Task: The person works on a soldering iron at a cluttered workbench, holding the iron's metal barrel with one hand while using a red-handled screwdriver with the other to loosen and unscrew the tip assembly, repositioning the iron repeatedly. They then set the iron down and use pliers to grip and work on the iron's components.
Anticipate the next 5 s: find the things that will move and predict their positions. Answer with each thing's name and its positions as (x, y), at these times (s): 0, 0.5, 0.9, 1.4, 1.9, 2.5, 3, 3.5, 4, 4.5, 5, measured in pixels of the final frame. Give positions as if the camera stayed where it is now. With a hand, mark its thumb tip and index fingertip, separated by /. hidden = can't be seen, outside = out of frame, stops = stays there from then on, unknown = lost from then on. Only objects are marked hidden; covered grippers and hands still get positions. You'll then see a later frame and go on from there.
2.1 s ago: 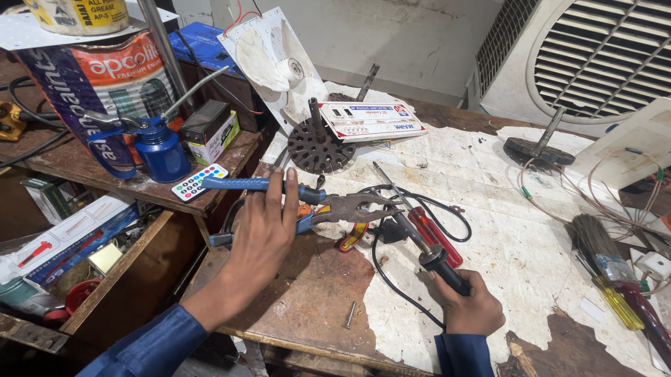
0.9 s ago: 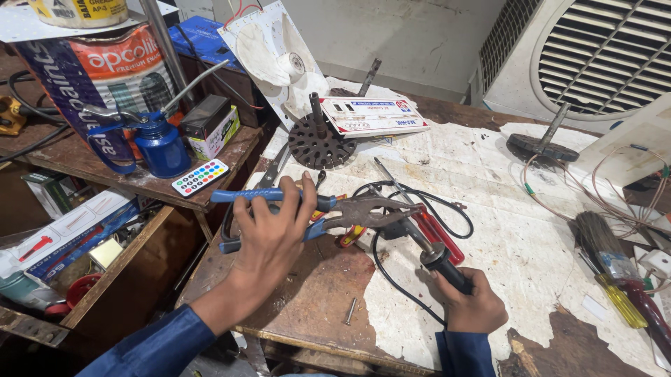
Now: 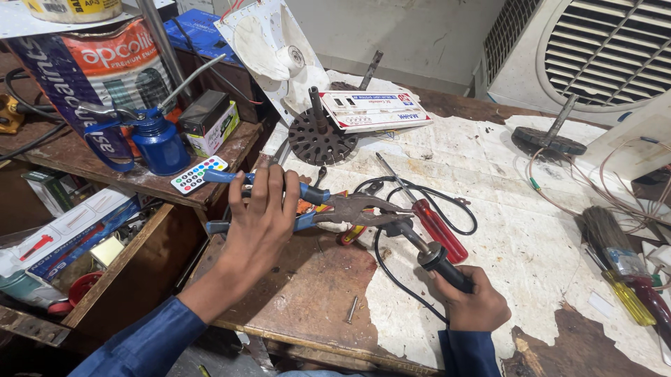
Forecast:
blue-handled pliers: (320, 208) (316, 211) (321, 210) (333, 199) (344, 203) (358, 213) (377, 227) (399, 232) (409, 234) (389, 233) (375, 224)
black-handled soldering iron: (428, 250) (429, 254) (430, 249) (436, 238) (443, 237) (450, 238) (456, 236) (465, 234) (471, 235) (463, 236) (462, 240)
left hand: (275, 214)/(288, 174) (273, 203)/(283, 175) (279, 206)/(287, 175) (299, 199)/(306, 170) (313, 206)/(317, 175) (326, 228)/(324, 194) (358, 251)/(344, 214) (379, 271)/(363, 221) (398, 274)/(377, 217) (370, 268)/(362, 217) (350, 248)/(353, 206)
right hand: (437, 271)/(459, 272) (437, 273)/(461, 272) (438, 268)/(463, 270) (443, 263)/(464, 266) (447, 262)/(469, 270) (450, 263)/(473, 273) (454, 261)/(478, 276) (461, 258)/(484, 275) (464, 259)/(487, 276) (458, 261)/(482, 276) (459, 262)/(482, 276)

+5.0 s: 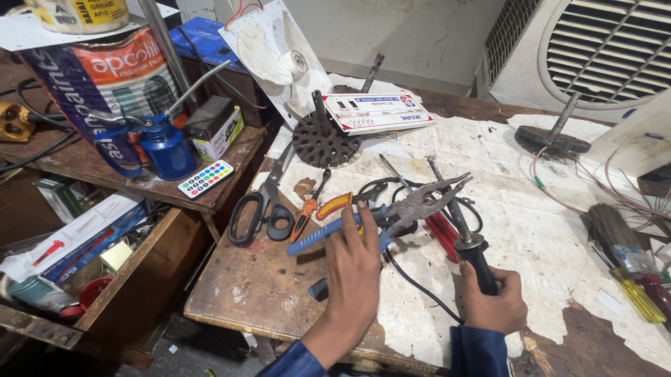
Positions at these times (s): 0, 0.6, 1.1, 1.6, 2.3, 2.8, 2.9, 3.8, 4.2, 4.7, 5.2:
blue-handled pliers: (380, 225) (356, 204) (336, 199) (328, 194) (313, 195) (320, 205) (325, 207) (361, 227) (373, 239) (381, 246) (378, 242)
black-handled soldering iron: (468, 240) (457, 240) (442, 242) (431, 243) (421, 248) (428, 244) (431, 242) (444, 237) stops
left hand: (355, 250)/(357, 208) (331, 218)/(339, 172) (309, 192)/(327, 163) (298, 184)/(315, 160) (287, 202)/(310, 160) (311, 212)/(314, 175) (307, 221)/(315, 181) (346, 257)/(339, 210) (368, 273)/(348, 223) (395, 266)/(354, 237) (394, 250)/(355, 251)
right hand: (464, 263)/(488, 276) (455, 265)/(478, 274) (444, 267)/(468, 275) (436, 266)/(460, 271) (431, 270)/(455, 271) (431, 267)/(458, 273) (435, 266)/(461, 272) (444, 261)/(469, 270) stops

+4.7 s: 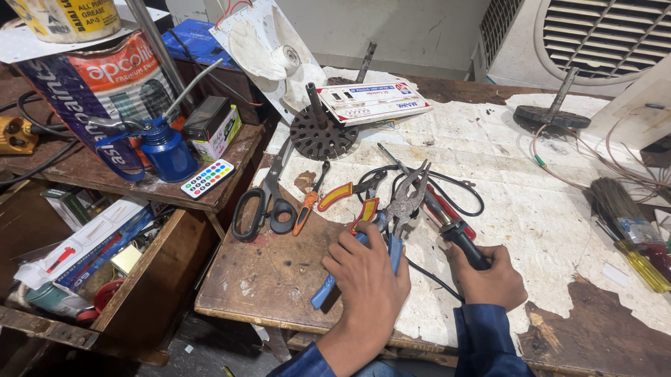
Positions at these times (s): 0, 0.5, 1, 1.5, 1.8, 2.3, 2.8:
blue-handled pliers: (385, 235) (382, 231) (344, 215) (331, 208) (332, 206) (330, 209) (326, 209)
black-handled soldering iron: (450, 224) (449, 225) (442, 225) (423, 234) stops
left hand: (400, 254)/(357, 227) (399, 238)/(360, 242) (343, 204)/(320, 223) (345, 201)/(319, 202) (341, 194)/(329, 194) (370, 218)/(404, 193) (376, 203)/(395, 192)
right hand: (452, 248)/(478, 257) (451, 248)/(478, 258) (446, 250)/(472, 259) (432, 255)/(460, 258) (430, 258)/(457, 259) stops

